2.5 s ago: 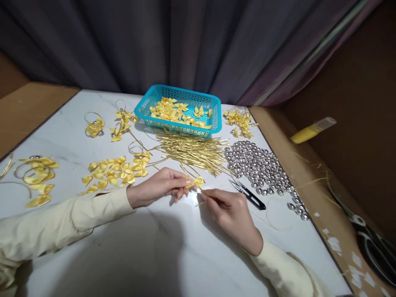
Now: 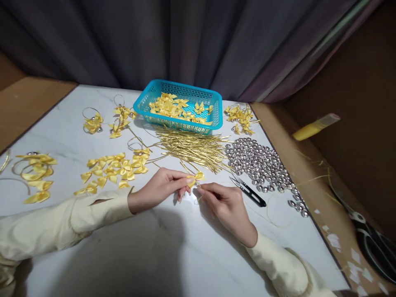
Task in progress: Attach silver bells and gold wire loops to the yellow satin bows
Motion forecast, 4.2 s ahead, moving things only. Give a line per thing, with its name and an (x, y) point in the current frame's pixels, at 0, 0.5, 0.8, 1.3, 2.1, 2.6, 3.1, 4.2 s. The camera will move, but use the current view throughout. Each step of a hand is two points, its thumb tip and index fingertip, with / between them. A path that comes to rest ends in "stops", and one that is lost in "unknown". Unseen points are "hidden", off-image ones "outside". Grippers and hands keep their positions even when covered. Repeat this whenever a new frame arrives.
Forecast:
yellow satin bow: (196, 178) (195, 178) (196, 178) (196, 183) (196, 183) (197, 186) stops
left hand: (193, 179)/(188, 196) (193, 179)/(187, 198) (194, 179)/(186, 199) (190, 183)/(191, 196) (190, 183)/(191, 196) (195, 185)/(204, 183) (194, 186)/(204, 186) (196, 189)/(201, 192)
right hand: (202, 190)/(197, 197) (199, 188)/(198, 196) (198, 188)/(197, 195) (202, 187)/(198, 191) (207, 187)/(199, 189) (193, 188)/(195, 197) (194, 190)/(196, 201) (205, 190)/(199, 197)

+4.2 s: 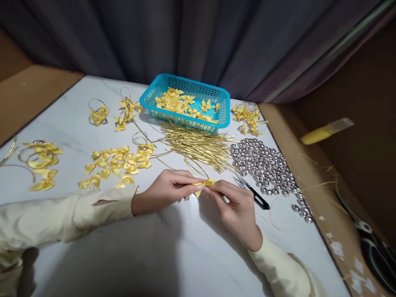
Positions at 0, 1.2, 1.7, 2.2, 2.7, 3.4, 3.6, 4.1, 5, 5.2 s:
yellow satin bow: (204, 185) (199, 176) (196, 170) (196, 172) (203, 189) (202, 180) (203, 184) (199, 192) stops
needle with yellow thread: (205, 187) (201, 182) (234, 169) (233, 169) (202, 187) (203, 185) (216, 172) (201, 182) stops
left hand: (201, 187)/(206, 191) (198, 177)/(201, 182) (194, 168)/(186, 180) (199, 173)/(191, 183) (204, 186)/(201, 192) (201, 181)/(197, 193) (201, 184)/(200, 196) (202, 189)/(196, 201) stops
right hand: (210, 188)/(204, 195) (202, 186)/(200, 196) (244, 167)/(231, 176) (253, 167)/(240, 182) (204, 193)/(203, 197) (206, 188)/(208, 196) (220, 176)/(217, 184) (203, 184)/(204, 197) stops

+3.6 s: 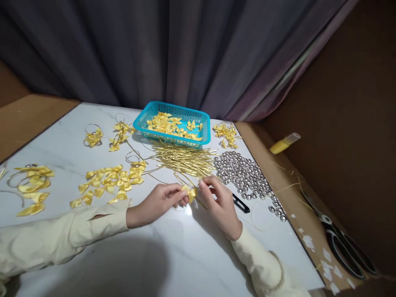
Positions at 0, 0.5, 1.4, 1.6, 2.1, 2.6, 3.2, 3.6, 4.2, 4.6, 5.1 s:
yellow satin bow: (189, 192) (186, 200) stops
needle with yellow thread: (199, 181) (187, 191) (188, 191) (188, 191) (194, 188) (191, 191) (190, 187) (192, 186) (188, 189) (217, 167) (299, 163)
left hand: (187, 192)/(188, 203) (188, 197)/(184, 208) (190, 198)/(185, 207) (190, 199)/(185, 208) (192, 199)/(187, 209) (191, 198)/(186, 209) (189, 196)/(184, 207) (190, 196)/(185, 206) (193, 196)/(187, 208) (190, 196)/(186, 209) (188, 201)/(183, 212)
right hand: (202, 184)/(201, 191) (189, 192)/(191, 204) (190, 191)/(192, 204) (189, 192)/(191, 202) (194, 187)/(197, 197) (191, 187)/(194, 208) (191, 185)/(200, 206) (193, 183)/(200, 202) (189, 186)/(191, 202) (221, 166)/(228, 183) (296, 161)/(300, 175)

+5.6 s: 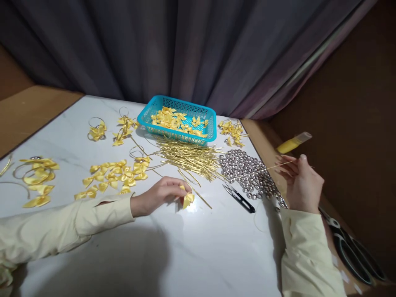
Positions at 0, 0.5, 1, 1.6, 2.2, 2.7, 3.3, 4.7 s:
yellow satin bow: (187, 197) (188, 214) stops
needle with yellow thread: (299, 159) (288, 170) (246, 179) (240, 180) (230, 181) (239, 172) (263, 159) (259, 159)
small silver bell: hidden hidden hidden hidden hidden (241, 171) (266, 160) (258, 161)
left hand: (188, 194)/(186, 198) (197, 212)/(195, 202) (198, 215)/(198, 210) stops
right hand: (302, 157)/(287, 158) (299, 154)/(286, 160) (245, 181)/(250, 183) (236, 182)/(239, 183) (229, 182)/(233, 183) (241, 173)/(242, 174) (267, 161)/(267, 157) (260, 156)/(256, 152)

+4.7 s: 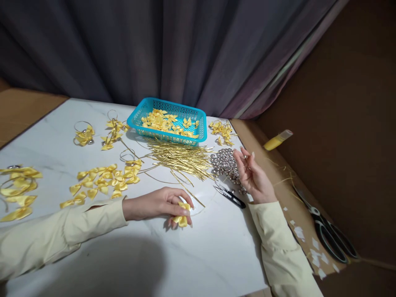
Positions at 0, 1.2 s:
needle with yellow thread: (246, 157) (226, 166)
small silver bell: (246, 158) (227, 167)
right hand: (247, 154)/(243, 150) (231, 180)/(225, 157)

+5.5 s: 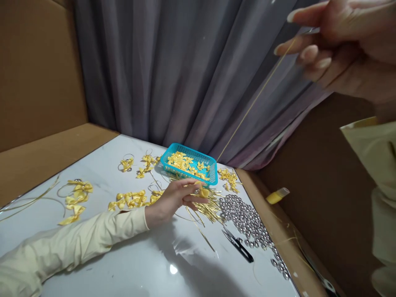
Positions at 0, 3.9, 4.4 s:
yellow satin bow: (204, 193) (208, 234) (202, 235)
left hand: (203, 186)/(203, 185) (212, 237)/(212, 234) (207, 238)/(206, 238)

